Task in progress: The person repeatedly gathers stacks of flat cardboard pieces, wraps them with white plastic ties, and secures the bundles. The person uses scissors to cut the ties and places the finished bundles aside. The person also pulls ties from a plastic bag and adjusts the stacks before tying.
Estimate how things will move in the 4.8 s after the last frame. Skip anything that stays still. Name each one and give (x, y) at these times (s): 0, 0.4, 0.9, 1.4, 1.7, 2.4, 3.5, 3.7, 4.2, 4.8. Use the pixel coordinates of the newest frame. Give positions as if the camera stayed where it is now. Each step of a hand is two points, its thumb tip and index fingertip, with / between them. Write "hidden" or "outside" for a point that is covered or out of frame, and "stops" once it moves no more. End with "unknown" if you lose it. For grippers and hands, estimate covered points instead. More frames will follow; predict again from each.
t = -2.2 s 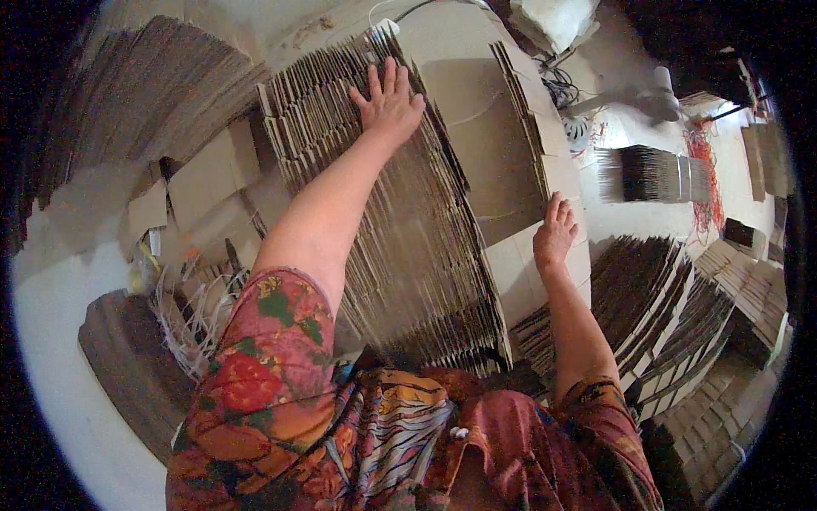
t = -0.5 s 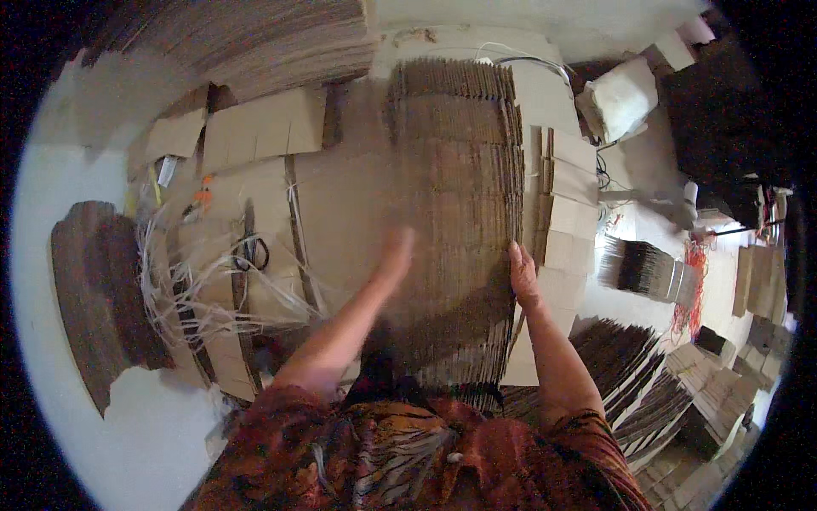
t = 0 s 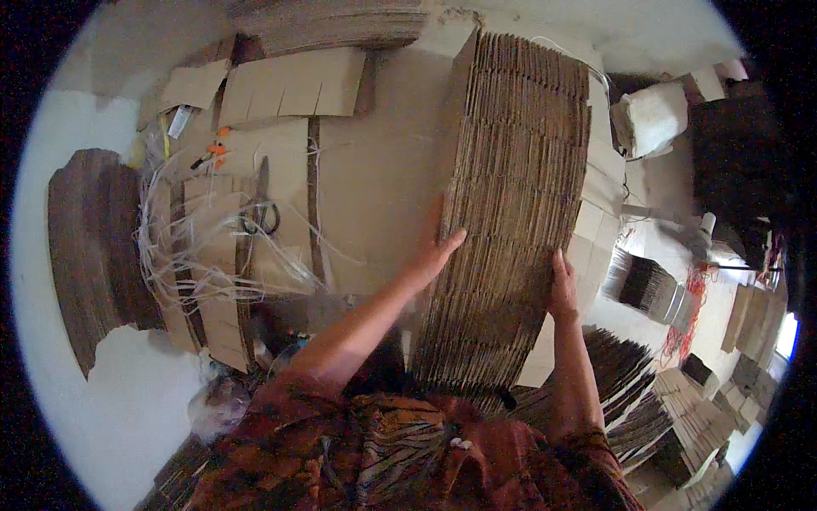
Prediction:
large stack of flat cardboard pieces: (504, 217) (477, 210) (473, 199) (477, 197) (484, 196) (483, 182) (487, 183) (484, 183) (459, 194) (455, 191)
white plastic tie: hidden (432, 158) (556, 181) (542, 183) (535, 183) (522, 185) (540, 183) (536, 210) (569, 184) (473, 169)
left hand: (462, 232)/(442, 205) (407, 190)/(411, 191) (407, 208)/(417, 211) (407, 202)/(402, 197) (478, 201)/(488, 173) (519, 211)/(518, 200) (520, 210)/(521, 202) (522, 210)/(522, 202) (531, 213)/(527, 204) (405, 187)/(387, 168)
right hand: (559, 252)/(546, 249) (533, 218)/(521, 215) (524, 230)/(519, 232) (521, 230)/(515, 234) (509, 233)/(515, 223) (538, 178)/(541, 192) (538, 184)/(533, 184) (534, 213)/(529, 216) (573, 197)/(568, 201) (483, 184)/(480, 176)

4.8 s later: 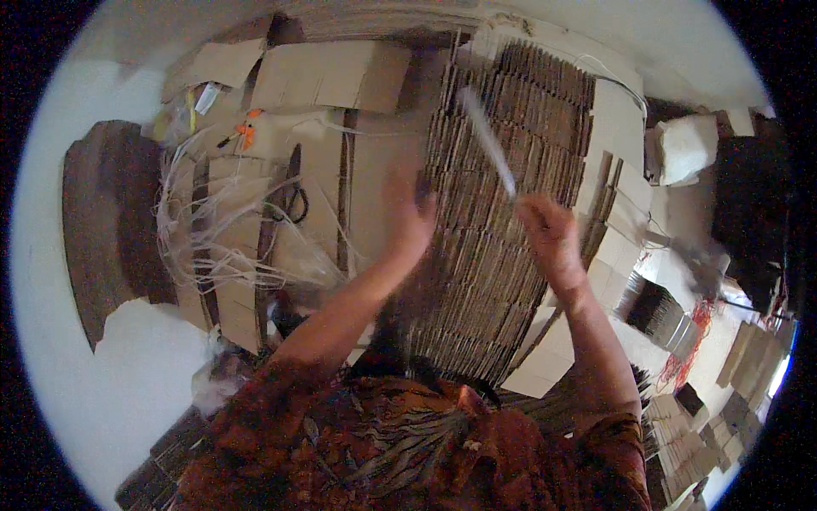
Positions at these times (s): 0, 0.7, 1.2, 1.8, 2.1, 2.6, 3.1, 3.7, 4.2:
white plastic tie: (513, 194) (488, 204) (497, 205) (496, 206) (498, 205) (498, 205) (516, 206) (516, 203) (491, 195)
left hand: (440, 198)/(424, 177) (416, 159)/(413, 136) (395, 197)/(394, 192) (432, 164)/(433, 181) (417, 191)/(427, 178) (424, 187)/(424, 185) (403, 178)/(413, 186) (434, 168)/(428, 163) (410, 179)/(405, 166)
right hand: (522, 211)/(520, 202) (440, 200)/(434, 194) (439, 189)/(435, 186) (431, 192)/(434, 186) (429, 193)/(426, 190) (436, 186)/(433, 184) (462, 187)/(462, 185) (479, 185)/(477, 214) (496, 195)/(493, 224)

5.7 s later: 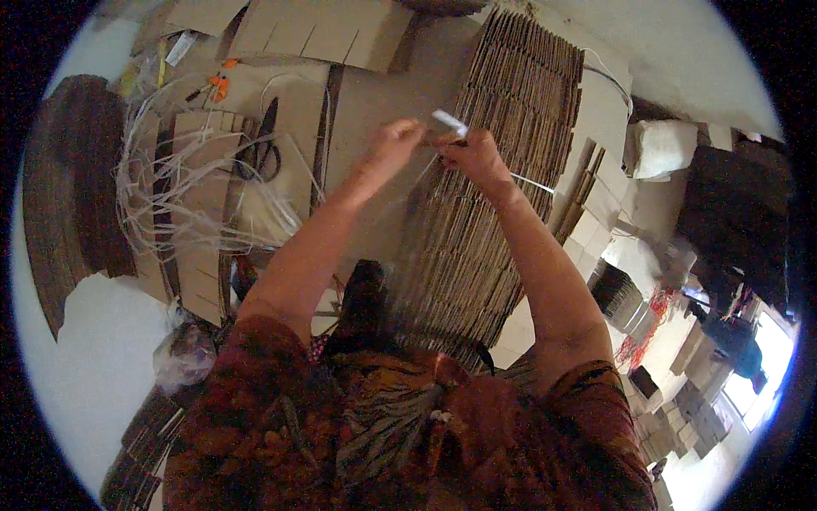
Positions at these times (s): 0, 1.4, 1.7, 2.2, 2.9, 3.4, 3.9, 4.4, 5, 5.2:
white plastic tie: (513, 176) (496, 167) stops
knotted white plastic tie: hidden (535, 259) (497, 235) (532, 228) (492, 244) (450, 247) (481, 240) (487, 238) (493, 251) (491, 248)
left hand: (423, 129)/(426, 127) (512, 279)/(513, 272) (488, 298)/(496, 295) (496, 309)/(499, 299) (416, 256)/(415, 239) (405, 252)/(406, 232) (388, 224)/(391, 207) (397, 231)/(395, 225) (379, 212)/(396, 212) (409, 242)/(417, 230)
right hand: (443, 150)/(439, 148) (540, 262)/(536, 269) (505, 242)/(504, 246) (528, 230)/(524, 233) (492, 260)/(496, 261) (392, 245)/(379, 235) (430, 225)/(428, 228) (436, 227)/(430, 224) (426, 242)/(424, 240) (423, 243)/(413, 241)

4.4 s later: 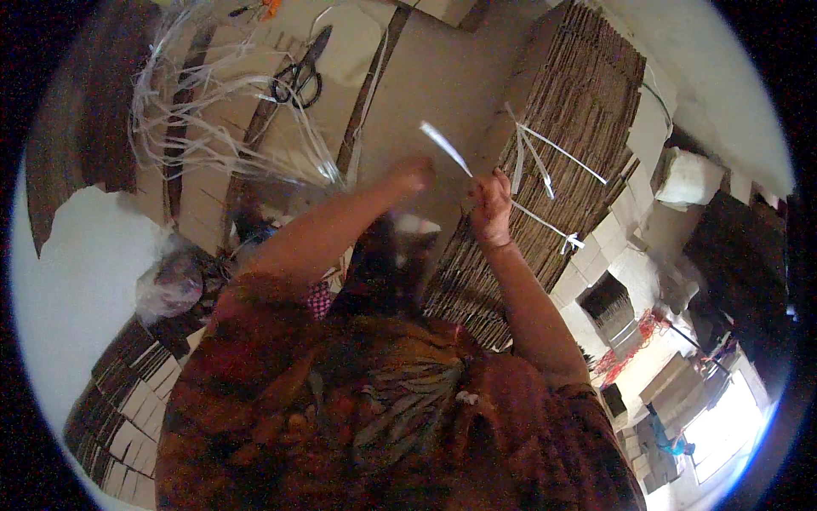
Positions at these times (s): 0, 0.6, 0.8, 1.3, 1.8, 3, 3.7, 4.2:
knotted white plastic tie: (523, 211) (532, 223) (528, 221) (535, 220) (541, 224) (534, 218) (532, 221) (502, 203)
left hand: (429, 185)/(428, 179) (432, 154)/(446, 159) (448, 196)/(457, 186) (430, 183)/(431, 171) (428, 177)/(433, 182) (452, 154)/(463, 162) (459, 157)/(472, 162) (447, 150)/(444, 144)
right hand: (478, 187)/(474, 181) (464, 201)/(461, 198) (460, 200)/(450, 196) (477, 216)/(472, 203) (504, 185)/(492, 200) (498, 180)/(491, 199) (492, 190)/(489, 217) (546, 192)/(539, 209)

